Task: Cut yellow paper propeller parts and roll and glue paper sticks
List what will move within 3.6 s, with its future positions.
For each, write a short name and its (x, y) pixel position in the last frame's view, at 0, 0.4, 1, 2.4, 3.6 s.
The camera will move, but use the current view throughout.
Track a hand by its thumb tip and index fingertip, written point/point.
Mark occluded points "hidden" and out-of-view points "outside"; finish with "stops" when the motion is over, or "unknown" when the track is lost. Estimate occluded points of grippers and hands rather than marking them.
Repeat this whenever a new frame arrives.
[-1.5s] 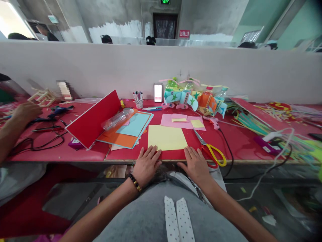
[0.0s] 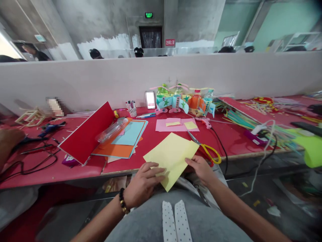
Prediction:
large yellow paper sheet: (171, 159) (165, 155) (170, 144) (167, 143) (163, 153)
left hand: (155, 179)/(166, 178) (173, 138)/(175, 123) (163, 123)/(160, 125) (158, 118)/(156, 121) (178, 156)/(176, 144)
right hand: (185, 158)/(182, 160) (176, 147)/(178, 149) (188, 138)/(189, 141) (193, 139)/(193, 141) (187, 165)/(187, 173)

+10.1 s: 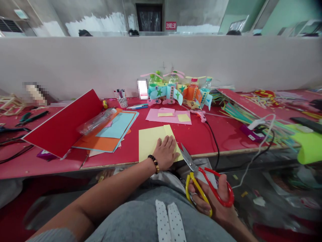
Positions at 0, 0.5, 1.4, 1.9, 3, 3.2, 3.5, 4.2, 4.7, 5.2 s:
large yellow paper sheet: (157, 143) (158, 146) (159, 147) (160, 153) (161, 158) (160, 158) (160, 158) (160, 158) (153, 160) (135, 148)
scissors with red and yellow handles: (200, 177) (198, 174) (195, 168) (198, 176) (197, 170) (195, 164) (195, 162) (199, 162) (196, 165) (196, 165)
yellow paper strip: hidden hidden hidden hidden hidden hidden hidden hidden (174, 158) (156, 144)
right hand: (224, 176)/(196, 186) (221, 174)/(195, 182) (215, 168)/(193, 174) (223, 176)/(194, 184) (219, 170)/(191, 177) (216, 164)/(192, 169) (216, 163)/(190, 168) (218, 162)/(195, 168) (206, 166)/(196, 169) (206, 168)/(195, 171)

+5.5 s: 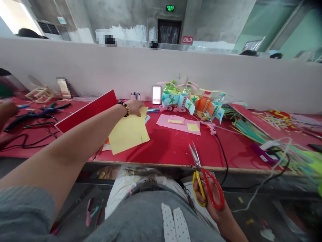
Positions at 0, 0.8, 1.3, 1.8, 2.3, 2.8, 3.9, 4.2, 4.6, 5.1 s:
scissors with red and yellow handles: (203, 175) (205, 153) (208, 155) stops
yellow paper strip: (144, 124) (146, 104) (184, 139) (179, 142) (176, 142) (175, 144) stops
left hand: (141, 116)/(142, 110) (143, 106)/(141, 111) (177, 146)/(181, 144) (176, 148)/(177, 147) (172, 144)/(172, 142) (168, 142)/(165, 144) stops
right hand: (210, 180)/(199, 183) (212, 162)/(208, 151) (182, 148)/(182, 140) (179, 153)/(181, 142) (181, 152)/(179, 146) (181, 152)/(180, 148) stops

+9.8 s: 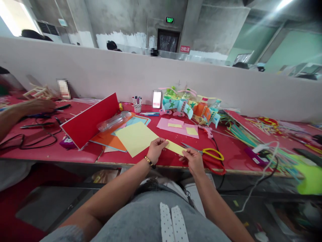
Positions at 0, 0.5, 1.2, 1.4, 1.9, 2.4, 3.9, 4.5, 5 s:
yellow paper strip: (176, 148) (176, 148) (176, 149) (176, 149) (176, 149) (176, 149) (175, 145) (171, 145) (169, 144)
left hand: (169, 142)/(167, 143) (171, 144)/(168, 146) (167, 146)/(167, 146) (166, 146)/(167, 145) (166, 147)/(167, 145) (167, 146)/(167, 145) (167, 142)/(167, 139) (177, 150)/(177, 148) (176, 147)/(174, 147)

